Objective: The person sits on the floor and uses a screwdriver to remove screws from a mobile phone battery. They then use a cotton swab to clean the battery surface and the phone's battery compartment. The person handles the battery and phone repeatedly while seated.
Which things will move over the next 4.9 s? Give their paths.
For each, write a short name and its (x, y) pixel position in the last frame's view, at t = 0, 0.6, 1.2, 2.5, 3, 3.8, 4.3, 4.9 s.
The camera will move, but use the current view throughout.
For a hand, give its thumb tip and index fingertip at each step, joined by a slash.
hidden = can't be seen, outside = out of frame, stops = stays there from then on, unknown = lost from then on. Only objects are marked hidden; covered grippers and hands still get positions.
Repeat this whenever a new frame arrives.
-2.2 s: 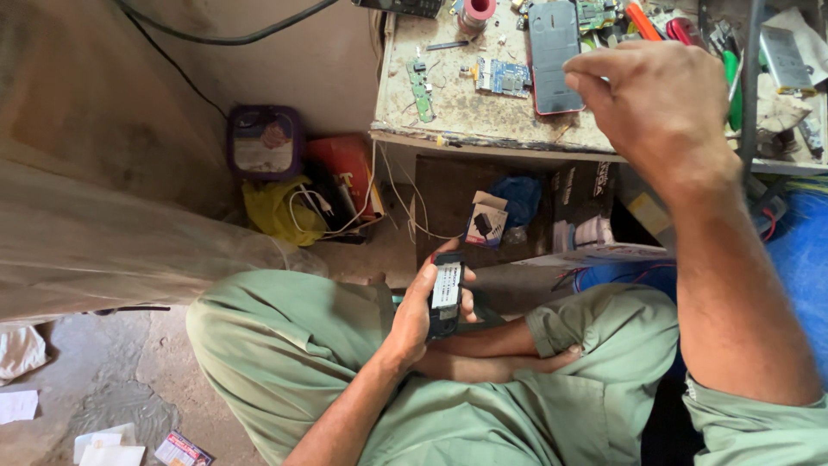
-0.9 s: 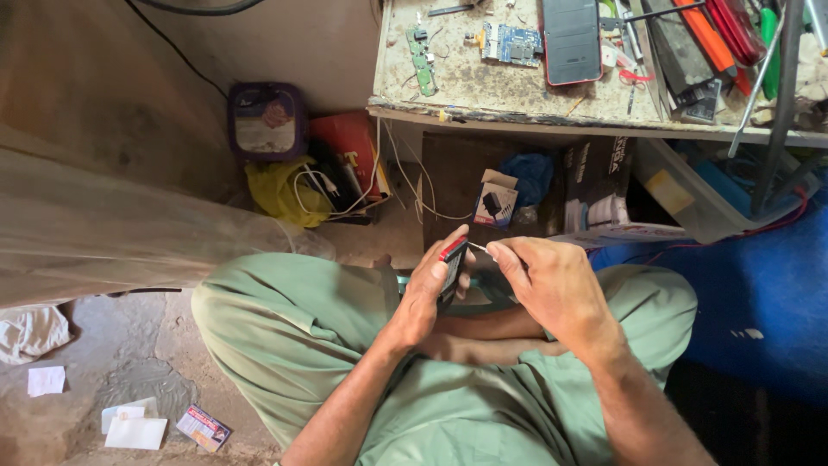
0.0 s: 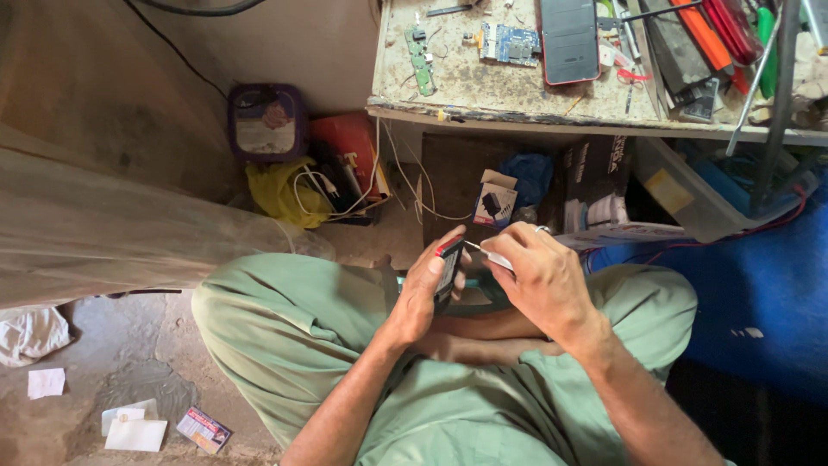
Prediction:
black and red phone with white label: (448, 269) (446, 269) (444, 269) (437, 275) (427, 263) stops
silver precision screwdriver: (502, 261) (502, 254) (503, 250) (577, 69) (488, 268) (465, 316) stops
left hand: (437, 259)/(461, 230) (433, 255)/(456, 227) (429, 253)/(454, 227) (414, 243)/(458, 253) (398, 229)/(440, 211) (397, 230)/(434, 207) (411, 232)/(442, 214) (402, 232)/(426, 203)
right hand: (486, 262)/(490, 246) (483, 257)/(485, 229) (483, 253)/(487, 232) (568, 72)/(570, 67) (494, 278)/(486, 251) (453, 325)/(449, 307) (447, 325)/(444, 312) (443, 324)/(440, 297)

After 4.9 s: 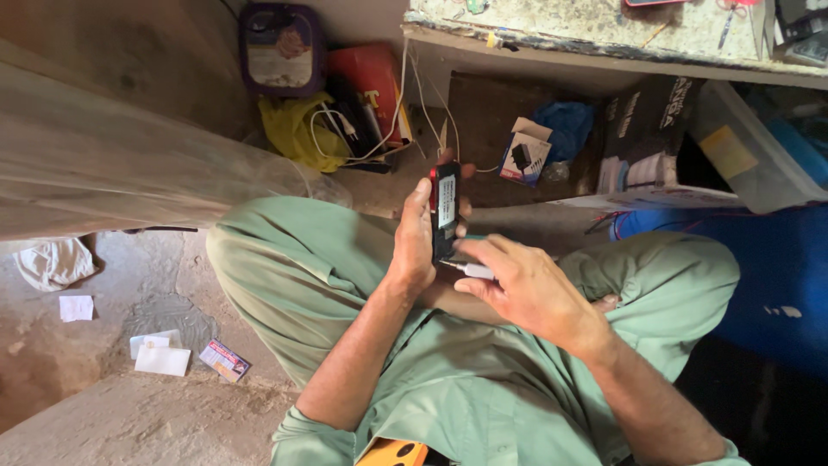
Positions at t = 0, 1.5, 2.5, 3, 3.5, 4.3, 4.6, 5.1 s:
silver precision screwdriver: (481, 272) (606, 111) (638, 73) (655, 38) (622, 18) (559, 153) (519, 248) (501, 255)
left hand: (423, 182)/(450, 153) (418, 185)/(459, 180) (410, 183)/(454, 169) (408, 185)/(457, 176) (409, 185)/(459, 175) (413, 175)/(460, 169) (407, 169)/(449, 153) (407, 172)/(441, 145)
right hand: (463, 280)/(461, 252) (610, 133)/(616, 106) (608, 87)/(614, 37) (631, 22)/(634, 20) (595, 12)/(609, 7) (554, 173)/(556, 123) (502, 255)/(506, 235) (486, 259)/(487, 241)

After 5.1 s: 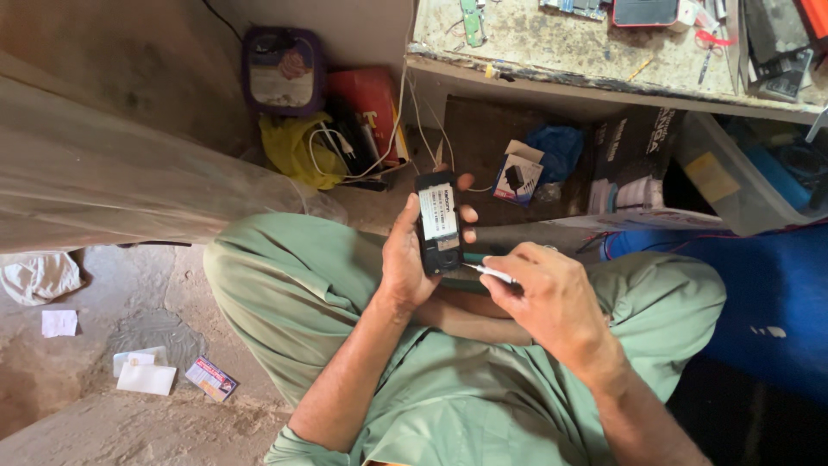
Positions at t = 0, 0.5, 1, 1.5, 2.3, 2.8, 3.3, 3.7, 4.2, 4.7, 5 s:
black and red phone with white label: (439, 221) (439, 225) (438, 225) (435, 222) (434, 221) (431, 225) (433, 228) (436, 228) (468, 250) (484, 261) (487, 262)
silver precision screwdriver: (502, 277) (482, 272) (482, 276) (484, 271) (495, 267) (602, 161) (654, 16) (657, 73) (527, 231) (540, 243) (540, 244)
left hand: (412, 193)/(445, 168) (418, 203)/(442, 169) (416, 203)/(438, 173) (414, 200)/(433, 168) (409, 197)/(433, 165) (402, 200)/(436, 177) (407, 201)/(445, 186) (409, 199)/(454, 190) (440, 214)/(493, 226) (459, 223)/(510, 239) (464, 228)/(500, 222)
right hand: (488, 281)/(489, 264) (476, 282)/(479, 269) (475, 280)/(486, 272) (473, 277)/(481, 259) (484, 276)/(486, 257) (604, 177)/(613, 154) (636, 17)/(637, 9) (616, 88)/(623, 39) (514, 240)/(511, 220) (517, 242)/(508, 226) (518, 242)/(507, 226)

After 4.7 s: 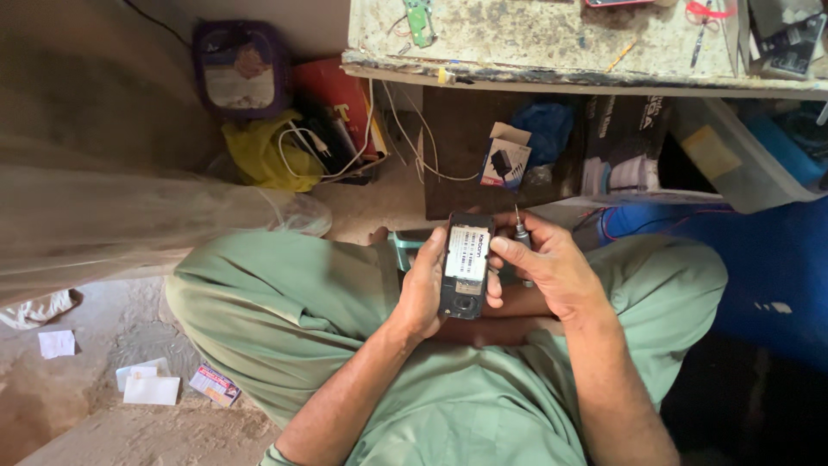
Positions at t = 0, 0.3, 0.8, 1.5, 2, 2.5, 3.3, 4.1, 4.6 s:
black and red phone with white label: (466, 265) (468, 266) (469, 267) (474, 255) (476, 250) (457, 257) (431, 245) (429, 238) (438, 240)
silver precision screwdriver: (523, 241) (522, 241) (524, 240) (527, 242) (519, 244) (514, 235) (504, 18) stops
left hand: (435, 228)/(491, 239) (441, 233)/(480, 221) (448, 230)/(490, 232) (464, 244)/(475, 203) (458, 249)/(475, 207) (438, 242)/(461, 201) (400, 216)/(436, 196) (457, 244)/(409, 185) (455, 244)/(419, 189)
right hand: (498, 243)/(488, 225) (498, 242)/(487, 226) (502, 246)/(491, 228) (496, 228)/(503, 224) (490, 228)/(501, 231) (491, 224)/(500, 206) (597, 10)/outside (696, 54)/(711, 53) (667, 29)/(688, 5)

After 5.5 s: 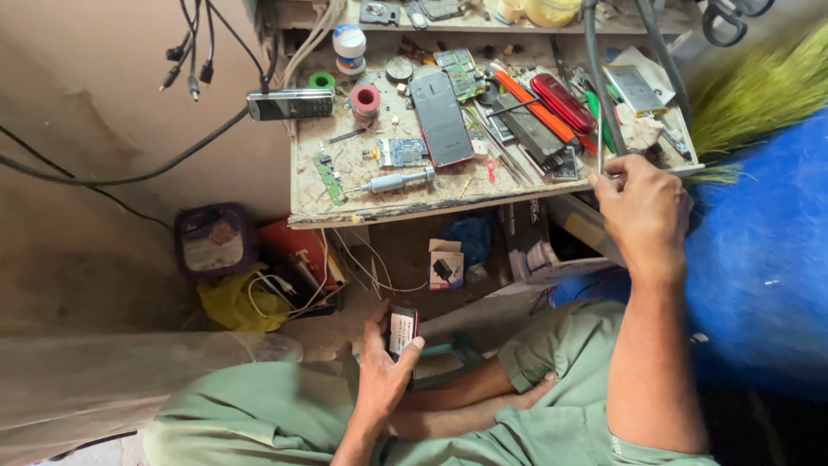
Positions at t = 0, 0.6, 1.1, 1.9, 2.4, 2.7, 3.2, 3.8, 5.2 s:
black and red phone with white label: (402, 338) (407, 341) (415, 345) (415, 344) (415, 345) (414, 346) (421, 353) (421, 351) (442, 363)
long thin metal pry tool: (600, 140) (584, 250) (509, 313) (506, 330) (487, 369) (482, 382) (504, 294) (509, 301) (506, 348)
left hand: (416, 342)/(384, 306) (427, 349)/(391, 306) (435, 350)/(399, 307) (434, 347)/(398, 308) (428, 347)/(400, 312) (427, 349)/(402, 314) (439, 367)/(414, 312) (438, 365)/(417, 314) (432, 400)/(455, 337)
right hand: (593, 176)/(611, 169) (533, 315)/(525, 293) (451, 325)/(448, 317) (448, 328)/(445, 315) (439, 333)/(437, 324) (437, 334)/(435, 327) (461, 324)/(455, 320) (459, 321)/(453, 314) (472, 337)/(439, 355)

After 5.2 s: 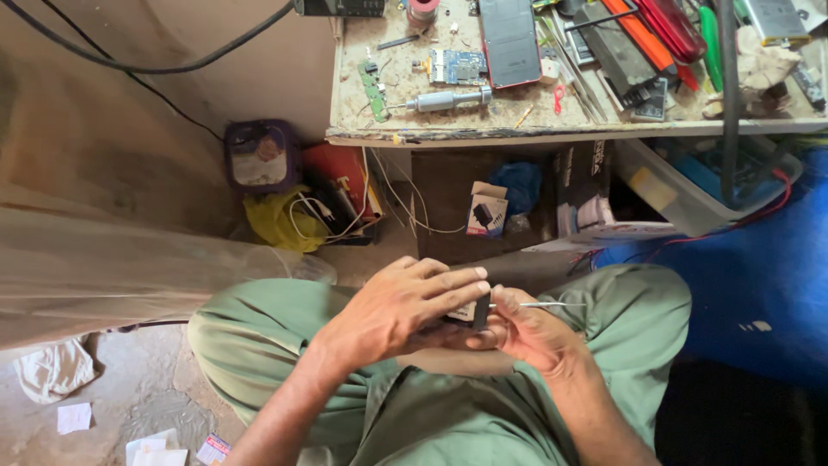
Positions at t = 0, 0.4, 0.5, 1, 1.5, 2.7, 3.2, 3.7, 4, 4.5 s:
black and red phone with white label: (466, 308) (469, 277) (473, 268) (460, 264) (461, 259) (456, 261) (455, 262) (451, 263) (443, 267) (339, 316)
long thin metal pry tool: (537, 304) (536, 306) (540, 306) (524, 317) (524, 319) (515, 317) (521, 316) (517, 318) (511, 320) (454, 303)
left hand: (451, 342)/(486, 283) (438, 323)/(472, 253) (437, 320)/(449, 236) (470, 304)/(427, 222) (465, 301)/(438, 226) (464, 301)/(428, 222) (467, 301)/(425, 218) (459, 304)/(419, 218) (455, 306)/(420, 213) (359, 346)/(302, 276)
right hand: (501, 288)/(463, 301) (506, 312)/(462, 289) (509, 313)/(467, 281) (475, 313)/(460, 272) (474, 311)/(463, 269) (467, 308)/(466, 265) (472, 309)/(463, 269) (467, 311)/(459, 269) (462, 313)/(453, 274) (409, 313)/(394, 301)

